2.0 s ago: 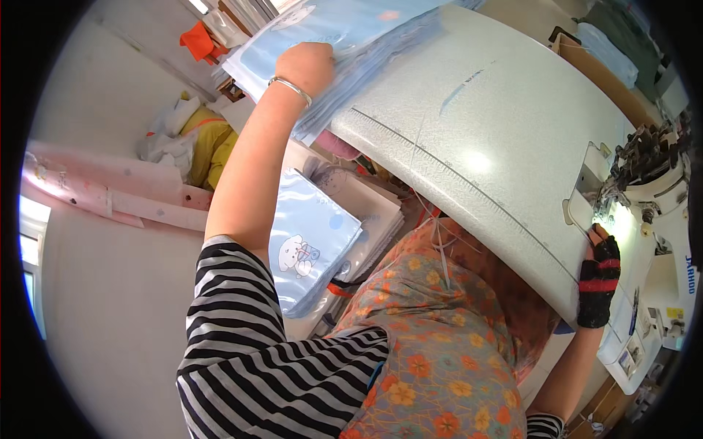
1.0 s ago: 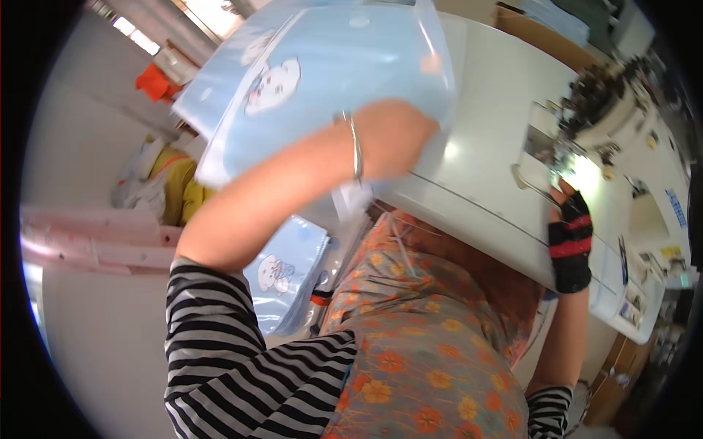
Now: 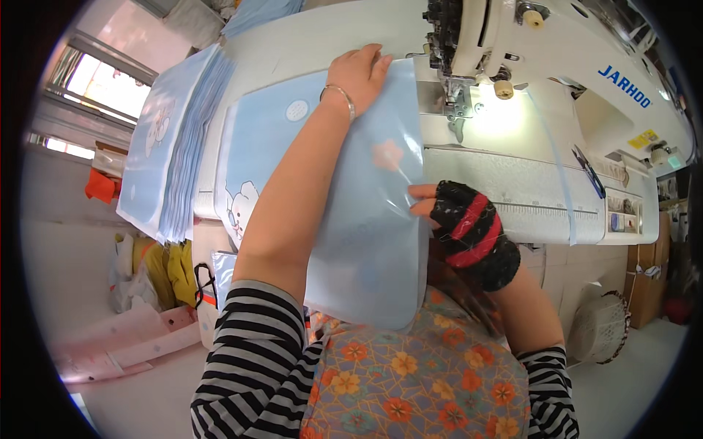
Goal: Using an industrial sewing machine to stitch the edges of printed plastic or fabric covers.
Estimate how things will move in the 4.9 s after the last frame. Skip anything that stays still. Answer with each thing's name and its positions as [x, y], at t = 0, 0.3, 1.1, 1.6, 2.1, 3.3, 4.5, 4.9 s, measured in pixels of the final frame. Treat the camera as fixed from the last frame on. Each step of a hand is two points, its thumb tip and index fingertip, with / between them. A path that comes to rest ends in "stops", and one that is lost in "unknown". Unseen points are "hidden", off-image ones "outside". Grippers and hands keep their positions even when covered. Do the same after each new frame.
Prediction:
light blue puppy-print plastic cover: [335, 187] [338, 190] [335, 197] [351, 193] [352, 193] [357, 171] stops
left hand: [388, 62]/[378, 61] [385, 69]/[376, 71] [412, 111]/[410, 90] [451, 142]/[446, 111] [451, 134]/[446, 105] [378, 282]/[392, 249] [379, 268]/[394, 241] [375, 276]/[391, 253]
right hand: [438, 226]/[419, 213] [434, 225]/[416, 219] [433, 224]/[421, 210] [463, 229]/[452, 212] [438, 262]/[439, 233] [431, 269]/[423, 248] [458, 257]/[453, 259] [462, 243]/[451, 235]

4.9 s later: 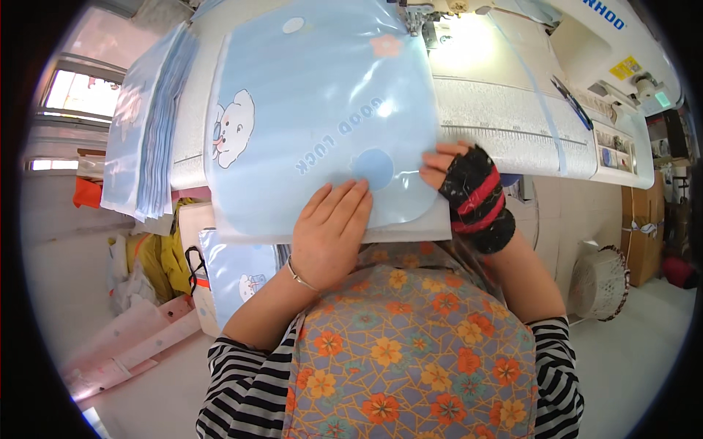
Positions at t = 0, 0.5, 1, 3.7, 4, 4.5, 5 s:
light blue puppy-print plastic cover: [322, 115] [308, 100] [306, 95] [313, 114] [314, 116] [315, 116] [311, 122]
left hand: [351, 222]/[366, 195] [286, 197]/[291, 168] [280, 187]/[284, 164] [413, 226]/[417, 177] [398, 241]/[407, 175] [395, 249]/[404, 172] [375, 214]/[405, 178]
right hand: [441, 181]/[428, 172] [443, 176]/[424, 162] [444, 178]/[422, 157] [416, 215]/[418, 176] [406, 214]/[403, 194] [398, 233]/[394, 214] [448, 186]/[444, 162]

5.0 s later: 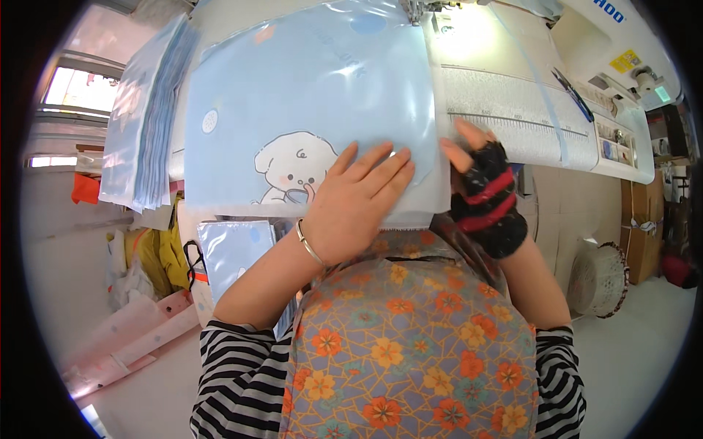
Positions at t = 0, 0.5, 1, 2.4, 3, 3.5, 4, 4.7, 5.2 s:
light blue puppy-print plastic cover: [313, 108] [312, 96] [305, 44] [303, 94] [321, 108] [325, 106] [324, 56] [321, 4] [320, 6]
left hand: [377, 202]/[407, 165] [269, 187]/[267, 150] [233, 134]/[247, 101] [341, 226]/[353, 194] [311, 206]/[298, 173] [223, 195]/[215, 180] [222, 147]/[210, 131] [231, 65]/[226, 57] [221, 89]/[231, 69]
right hand: [451, 174]/[448, 148] [437, 164]/[419, 143] [418, 133]/[414, 90] [430, 77]/[418, 55] [440, 74]/[424, 62] [443, 95]/[424, 82] [443, 96]/[429, 84] [435, 82]/[419, 54] [438, 84]/[429, 70]

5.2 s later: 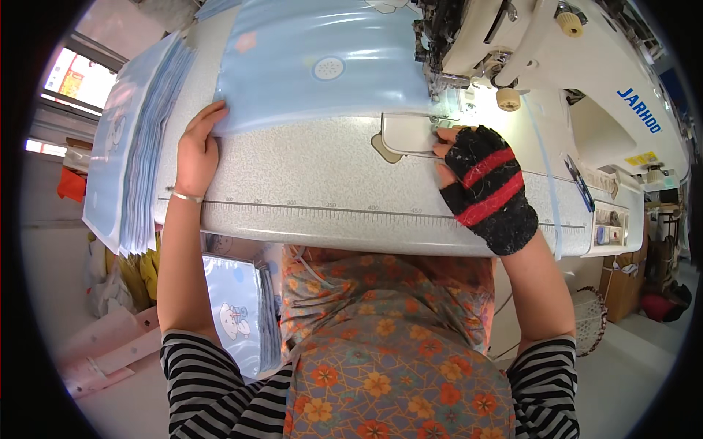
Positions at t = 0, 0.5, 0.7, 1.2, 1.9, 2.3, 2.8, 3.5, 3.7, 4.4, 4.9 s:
light blue puppy-print plastic cover: [327, 44] [300, 67] [287, 109] [297, 199] [305, 178] [298, 110] [315, 50] [275, 48] [279, 185] [222, 308] [228, 311]
left hand: [210, 129]/[223, 108] [210, 197]/[223, 176] [237, 257]/[250, 240] [364, 340]/[378, 329] [414, 289]/[427, 269] [417, 211]/[429, 189] [405, 128]/[423, 118] [299, 105]/[306, 76] [301, 261]/[313, 234] [250, 310]/[243, 300] [134, 178]/[126, 177]
right hand: [448, 168]/[441, 152] [448, 167]/[439, 149] [446, 165]/[439, 149] [455, 140]/[446, 118] [462, 153]/[437, 135] [461, 156]/[438, 138] [459, 145]/[437, 124] [459, 138]/[444, 129] [467, 131]/[453, 120] [495, 151]/[483, 139] [486, 165]/[475, 152]

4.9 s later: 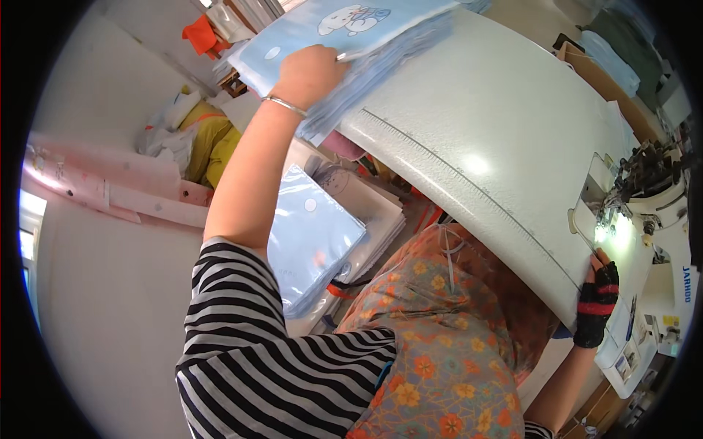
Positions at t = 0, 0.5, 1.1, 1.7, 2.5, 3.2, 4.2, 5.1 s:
light blue puppy-print plastic cover: [335, 27] [367, 26] [506, 213] [494, 205] [497, 224] [499, 221] [532, 198] [548, 197]
left hand: [344, 71]/[331, 62] [354, 56]/[353, 54] [537, 257]/[531, 248] [573, 164]/[571, 158] [571, 229]/[583, 204] [584, 227]/[591, 209] [568, 258]/[582, 229] [460, 231]/[494, 214]
right hand: [594, 270]/[594, 257] [592, 270]/[592, 257] [530, 283]/[542, 258] [528, 285]/[540, 261] [571, 265]/[574, 253] [548, 313]/[553, 299] [513, 307]/[512, 290] [565, 283]/[572, 270]

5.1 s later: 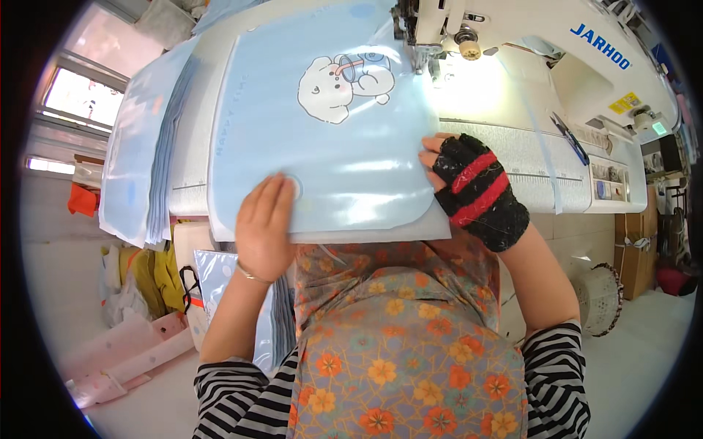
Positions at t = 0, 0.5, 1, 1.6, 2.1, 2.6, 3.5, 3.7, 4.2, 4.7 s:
light blue puppy-print plastic cover: [327, 123] [324, 62] [309, 61] [300, 140] [313, 134] [314, 135] [306, 64] [298, 75] [309, 148] [322, 150]
left hand: [286, 220]/[296, 182] [249, 147]/[267, 124] [263, 149]/[275, 124] [378, 255]/[393, 220] [372, 236]/[382, 202] [307, 233]/[318, 193] [232, 148]/[250, 122] [245, 170]/[257, 142] [363, 279]/[377, 245] [234, 234]/[215, 215]
right hand: [437, 174]/[428, 158] [419, 155]/[416, 121] [406, 141]/[410, 94] [419, 136]/[417, 107] [436, 150]/[425, 134] [437, 191]/[422, 178] [421, 132]/[418, 100] [419, 131]/[416, 95] [432, 128]/[419, 108] [434, 133]/[425, 118]

